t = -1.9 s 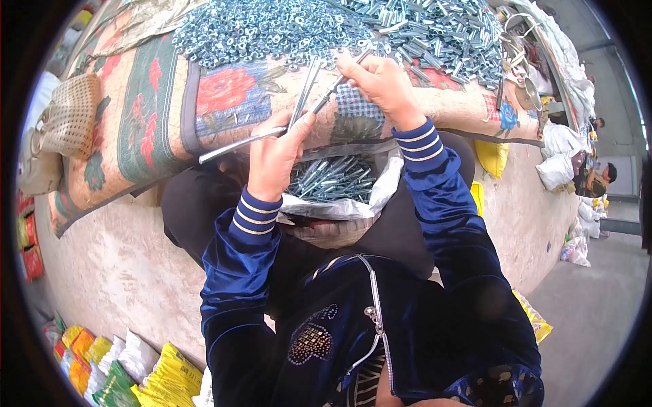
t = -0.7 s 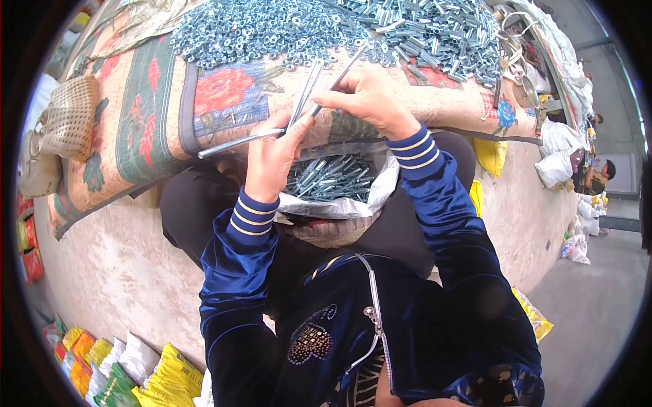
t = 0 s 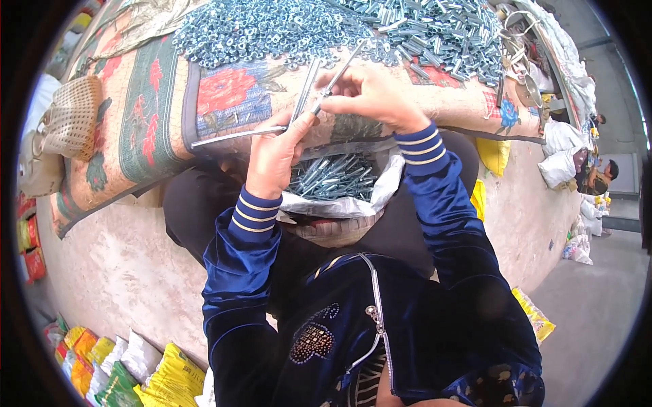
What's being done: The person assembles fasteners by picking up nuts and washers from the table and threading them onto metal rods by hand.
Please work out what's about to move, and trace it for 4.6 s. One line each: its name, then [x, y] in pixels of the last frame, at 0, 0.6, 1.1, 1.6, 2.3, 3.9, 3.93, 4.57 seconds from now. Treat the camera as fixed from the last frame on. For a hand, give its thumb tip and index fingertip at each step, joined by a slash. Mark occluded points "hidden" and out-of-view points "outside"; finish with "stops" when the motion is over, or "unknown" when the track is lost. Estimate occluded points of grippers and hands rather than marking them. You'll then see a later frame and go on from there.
long steel bolt: [238, 135] [262, 126] [313, 119] [338, 99] [336, 103] [314, 89] [313, 89] [275, 82]
long steel bolt: [307, 89] [318, 99] [299, 108] [308, 101] [309, 99] [285, 91] [284, 90] [245, 93]
long steel bolt: [303, 89] [309, 100] [295, 105] [295, 104] [297, 99] [280, 91] [278, 90] [239, 95]
left hand: [307, 115]/[314, 118] [321, 126]/[326, 133] [308, 112]/[326, 113] [321, 126]/[326, 122] [322, 124]/[328, 122] [302, 111]/[309, 115] [301, 111]/[308, 114] [274, 103]/[277, 105]
right hand: [325, 103]/[321, 91] [301, 115]/[309, 96] [324, 91]/[325, 86] [388, 69]/[379, 57] [357, 79]/[351, 66] [335, 59]/[329, 53] [334, 59]/[328, 53] [312, 67]/[313, 65]

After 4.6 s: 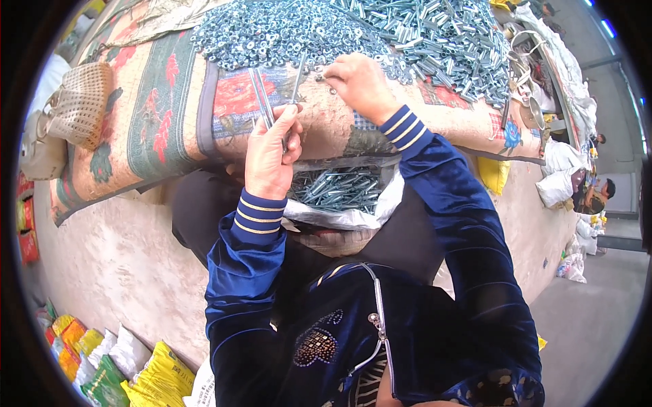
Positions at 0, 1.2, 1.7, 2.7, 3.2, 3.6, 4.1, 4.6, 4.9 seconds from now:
long steel bolt: [295, 90] [358, 96] [355, 96] hidden hidden hidden hidden hidden hidden
long steel bolt: [265, 98] [309, 99] [322, 102] [324, 96] [340, 112] [347, 128] [315, 106] [334, 110] [339, 108]
long steel bolt: [259, 99] [304, 99] [317, 101] [317, 93] [319, 102] [333, 105] [294, 92] [311, 99] [313, 96]
left hand: [294, 111]/[295, 112] [328, 124]/[333, 128] [327, 125]/[328, 121] [320, 121]/[329, 120] [327, 125]/[333, 128] [337, 130]/[345, 133] [308, 113]/[316, 117] [324, 122]/[326, 123] [328, 122]/[331, 122]
right hand: [330, 77]/[331, 75] [368, 79]/[353, 81] [356, 83]/[352, 89] [418, 76]/[421, 72] [415, 72]/[419, 70] [371, 107]/[360, 97] [354, 75]/[360, 69] [369, 75]/[362, 71] [364, 78]/[358, 84]

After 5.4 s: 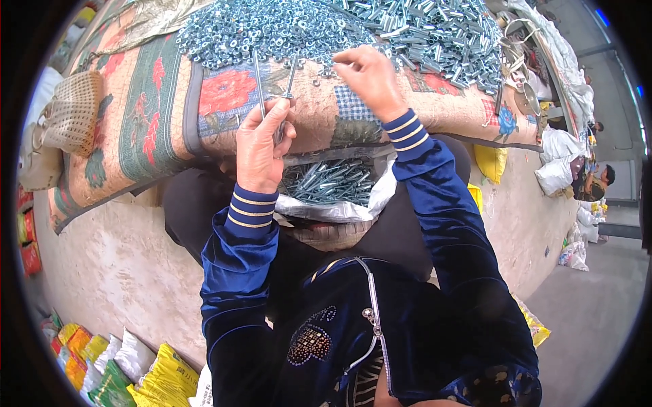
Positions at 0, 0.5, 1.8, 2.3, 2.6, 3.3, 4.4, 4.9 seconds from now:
long steel bolt: [288, 92] [301, 99] [326, 89] [328, 90] [336, 87] [331, 113] hidden hidden
long steel bolt: [259, 85] [277, 98] [275, 111] [279, 102] [286, 105] [292, 86] [325, 97] [330, 98]
short metal sleeve: hidden hidden hidden hidden hidden hidden [344, 83] [359, 52]
left hand: [282, 104]/[285, 103] [294, 112]/[295, 116] [301, 122]/[299, 124] [303, 124]/[302, 125] [313, 117]/[310, 117] [290, 112]/[296, 116] [316, 122]/[330, 119] [320, 125]/[331, 120]
right hand: [335, 65]/[338, 57] [336, 63]/[334, 61] [323, 76]/[321, 71] [328, 80]/[325, 77] [339, 73]/[336, 68] [342, 102]/[341, 95] [358, 85]/[350, 70] [367, 61]/[358, 50]

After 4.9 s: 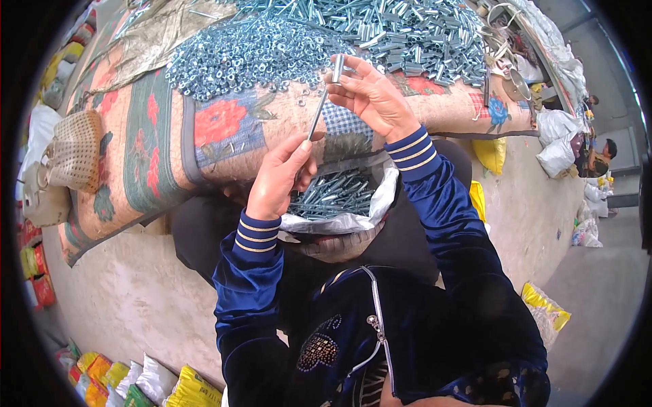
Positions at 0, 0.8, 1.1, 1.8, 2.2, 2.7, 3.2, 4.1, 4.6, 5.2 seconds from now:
long steel bolt: [316, 118] [279, 110] [277, 111] [292, 117] [276, 126] [227, 135] [266, 119] [288, 122] [306, 117] [314, 109]
short metal sleeve: [337, 69] [275, 158] [274, 160] hidden hidden hidden hidden [281, 145] [301, 133] [303, 127]
left hand: [309, 145]/[320, 139] [274, 132]/[284, 126] [272, 133]/[282, 129] [278, 140]/[286, 135] [266, 137]/[277, 133] [221, 133]/[228, 129] [259, 131]/[268, 126] [259, 126]/[279, 126] [287, 142]/[296, 147] [296, 141]/[299, 146]
right hand: [346, 76]/[337, 66] [362, 75]/[365, 69] [350, 73]/[349, 71] [308, 86]/[300, 80] [289, 97]/[286, 90] [255, 98]/[258, 100] [291, 74]/[289, 72] [280, 123]/[283, 125] [302, 100]/[305, 104] [315, 98]/[317, 99]

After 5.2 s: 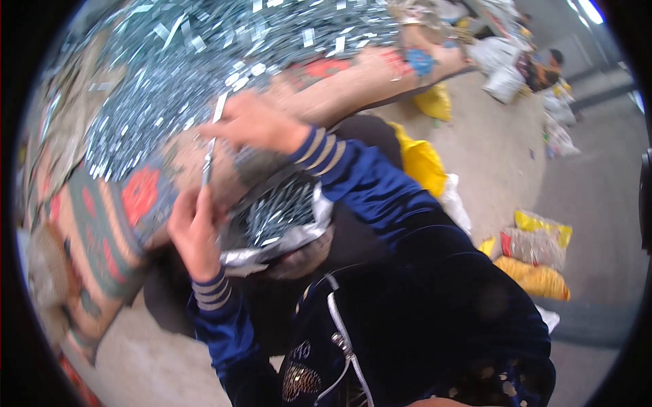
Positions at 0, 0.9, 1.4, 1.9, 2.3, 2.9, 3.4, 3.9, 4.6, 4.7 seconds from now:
bunch of long steel bolts: hidden hidden hidden hidden hidden [155, 41] [145, 55] [80, 104] [110, 167] [110, 166]
left hand: [204, 189]/[211, 192] [217, 191]/[208, 199] [150, 101]/[143, 114] [191, 39]/[141, 48] [176, 44]/[141, 46] [169, 51]/[145, 55] [155, 53]/[144, 60] [78, 81]/[83, 76] [105, 142]/[91, 142] [107, 141]/[91, 141]
right hand: [205, 138]/[211, 135] [209, 168]/[217, 165] [260, 191]/[253, 177] [277, 149]/[275, 131] [297, 140]/[293, 120] [287, 146]/[286, 128] [281, 142]/[280, 126] [240, 129]/[239, 116] [135, 199]/[118, 155] [135, 196]/[117, 154]

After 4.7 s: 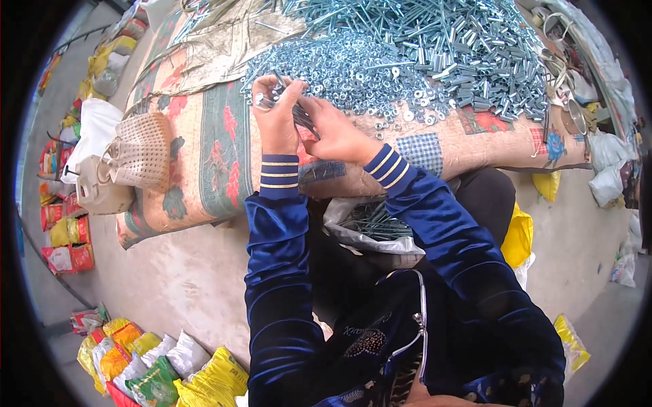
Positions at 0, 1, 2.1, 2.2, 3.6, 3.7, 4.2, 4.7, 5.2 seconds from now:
bunch of long steel bolts: [288, 106] [306, 121] [351, 151] [354, 151] [388, 166] [371, 164] [341, 161] [329, 159] [346, 154]
left hand: [298, 85]/[278, 75] [292, 93]/[309, 96] [349, 124]/[357, 119] [349, 125]/[352, 119] [400, 190]/[404, 188] [398, 181]/[405, 178] [363, 163]/[366, 161] [352, 160]/[353, 159] [371, 165]/[371, 166]
right hand: [300, 143]/[297, 100] [377, 55]/[377, 48] [379, 170]/[380, 152] [379, 177]/[379, 158] [416, 144]/[407, 130] [423, 132]/[414, 120] [411, 113]/[409, 107] [400, 109]/[402, 103] [402, 117]/[395, 109]

